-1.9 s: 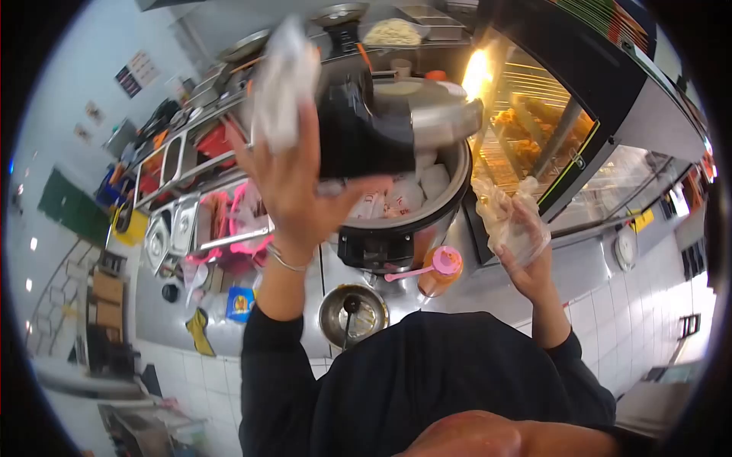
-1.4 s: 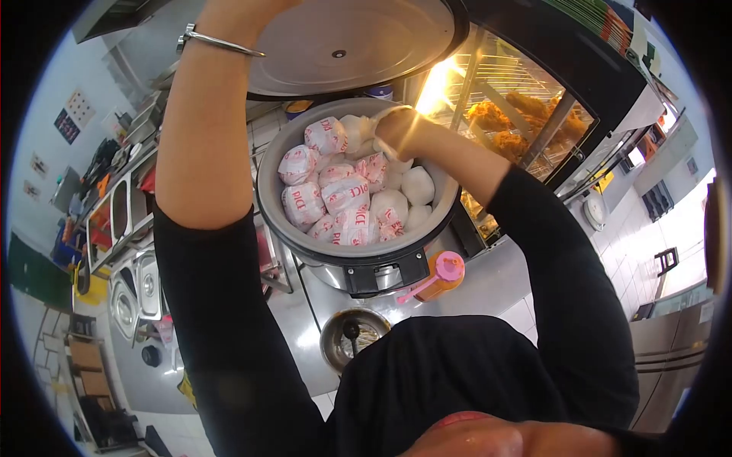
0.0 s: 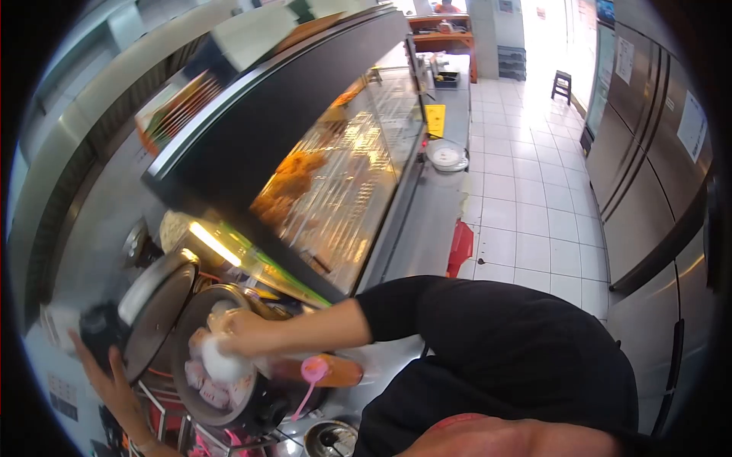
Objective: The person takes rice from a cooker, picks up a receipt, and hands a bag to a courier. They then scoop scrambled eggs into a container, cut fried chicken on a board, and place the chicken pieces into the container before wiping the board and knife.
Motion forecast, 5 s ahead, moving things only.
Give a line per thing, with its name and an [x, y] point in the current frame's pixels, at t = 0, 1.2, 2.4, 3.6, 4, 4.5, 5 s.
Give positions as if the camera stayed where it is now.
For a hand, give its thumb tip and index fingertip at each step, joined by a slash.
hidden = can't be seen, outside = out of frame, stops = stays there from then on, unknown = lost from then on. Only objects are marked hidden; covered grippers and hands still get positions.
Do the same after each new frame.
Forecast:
white rice ball: [225, 359] [515, 112] [451, 77] stops
paper receipt: [57, 328] [447, 71] [458, 47] [452, 32] [432, 39] [422, 40] [416, 42]
left hand: [108, 347]/[74, 329] [457, 80]/[452, 75] [459, 47]/[456, 46] [457, 34]/[451, 32] [437, 41]/[430, 39] [427, 41]/[422, 40] [422, 43]/[416, 42]
right hand: [223, 349]/[224, 334] [521, 108]/[520, 111] [473, 55]/[472, 57] [459, 33]/[457, 34] [446, 25]/[446, 23] [445, 25]/[446, 24] [447, 17]/[448, 17]

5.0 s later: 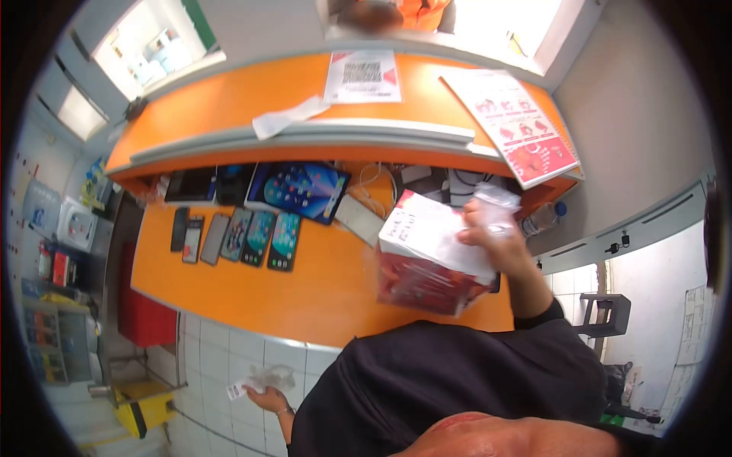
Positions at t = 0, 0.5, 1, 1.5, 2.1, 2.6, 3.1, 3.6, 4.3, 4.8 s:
paper receipt: [244, 388] [221, 382] [188, 407] outside outside hidden hidden hidden hidden hidden
bagged red takeout box: [435, 254] [468, 57] [423, 51] hidden hidden hidden hidden hidden hidden hidden
left hand: [268, 390]/[243, 382] [246, 375]/[222, 374] [214, 409]/[185, 409] outside outside unknown
right hand: [462, 235]/[464, 229] outside outside outside outside unknown

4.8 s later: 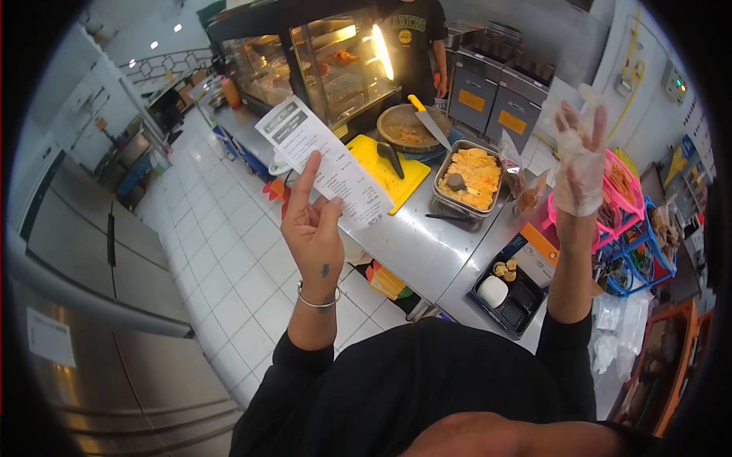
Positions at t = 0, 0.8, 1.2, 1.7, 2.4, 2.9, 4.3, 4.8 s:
paper receipt: [324, 162] [436, 222] [427, 285] [399, 223] [412, 190] [423, 190] [429, 193] [430, 195]
left hand: [338, 203]/[316, 156] [440, 249]/[428, 211] [431, 301]/[421, 275] [398, 238]/[383, 208] [407, 202]/[403, 177] [418, 197]/[422, 184] [425, 202]/[431, 188] [425, 201]/[431, 187]
right hand: [573, 175]/[599, 110] [627, 291]/[634, 281] [579, 277]/[584, 263] [459, 178]/[462, 176] [462, 178]/[463, 178] [469, 175]/[473, 181] [451, 179]/[460, 182] [451, 195]/[458, 198]

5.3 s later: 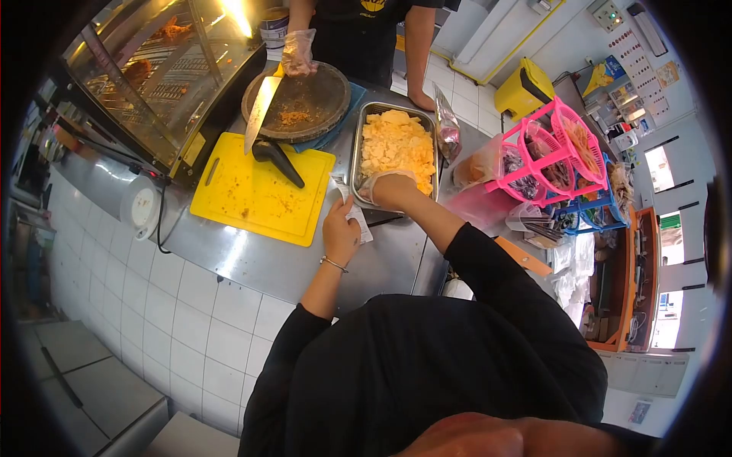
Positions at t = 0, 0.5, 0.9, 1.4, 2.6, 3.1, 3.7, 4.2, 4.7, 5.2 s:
paper receipt: [353, 211] [340, 212] [330, 239] [355, 299] [291, 237] [267, 229] [264, 237] [257, 253] [255, 266] [278, 270]
metal serving scoop: [366, 190] [373, 175] [408, 160] [493, 282] [387, 183] [373, 177] [368, 188] [364, 188] [366, 185] [401, 179]
left hand: [350, 221]/[350, 197] [336, 226]/[339, 201] [325, 256]/[328, 226] [352, 317]/[352, 289] [285, 259]/[288, 226] [263, 248]/[266, 217] [261, 256]/[262, 226] [255, 270]/[253, 241] [255, 284]/[251, 255] [277, 288]/[274, 258]
right hand: [363, 192]/[379, 192] [371, 169]/[388, 186] [404, 161]/[423, 182] [506, 284]/[505, 301] [404, 202]/[405, 190] [389, 187]/[387, 180] [366, 189]/[383, 190] [364, 194]/[379, 193] [368, 185]/[382, 187] [403, 182]/[406, 195]

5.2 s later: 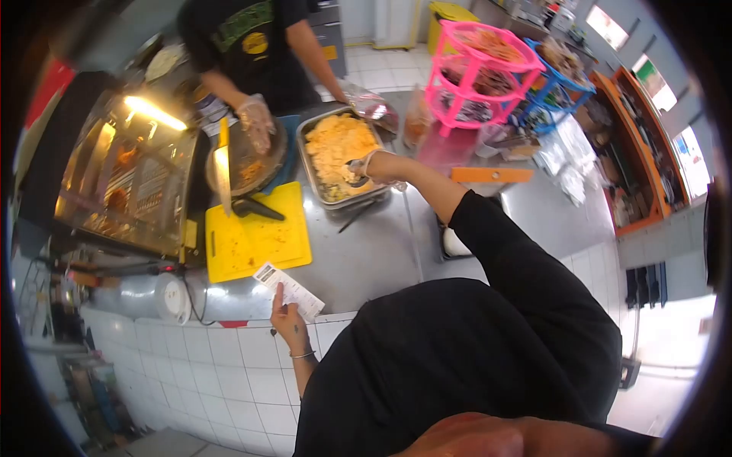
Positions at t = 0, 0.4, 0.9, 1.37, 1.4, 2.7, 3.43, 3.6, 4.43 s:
paper receipt: [288, 291] [322, 287] [343, 284] [312, 269] [311, 264] [196, 415] [52, 326] [50, 305] [78, 269]
metal serving scoop: [356, 170] [490, 207] [501, 205] [332, 185] stops
left hand: [294, 305]/[281, 283] [326, 300]/[314, 275] [346, 301]/[339, 276] [329, 279]/[309, 259] [331, 275]/[308, 256] [203, 416]/[189, 414] [63, 332]/[48, 323] [62, 313]/[46, 302] [73, 274]/[82, 266]
right hand: [350, 171]/[361, 180] [492, 203]/[493, 205] [506, 221]/[514, 202] [351, 179]/[352, 156] [346, 177]/[348, 152] [204, 215]/[213, 197] [125, 272]/[112, 251] [122, 270]/[114, 254] [94, 298]/[95, 288]

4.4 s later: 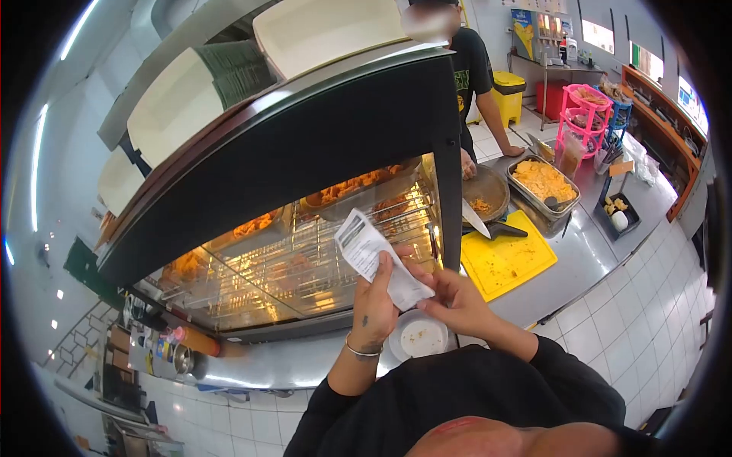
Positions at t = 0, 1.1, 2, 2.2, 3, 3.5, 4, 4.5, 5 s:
paper receipt: [382, 258] [428, 270] [390, 260] [386, 265] [407, 324] [431, 330] [490, 198] [549, 215] [554, 226]
left hand: [387, 258]/[409, 247] [426, 307]/[434, 284] [362, 294]/[346, 277] [350, 296]/[351, 290] [416, 349]/[422, 346] [450, 324]/[452, 327] [501, 217]/[490, 214] [544, 225]/[541, 221] [548, 236]/[544, 223]
right hand: [421, 300]/[420, 286] [445, 244]/[443, 237] [425, 228]/[426, 223] [422, 230]/[423, 226] [448, 277]/[444, 254] [454, 237]/[452, 222] [524, 223]/[521, 218] [536, 230]/[534, 227] [554, 198]/[532, 191]

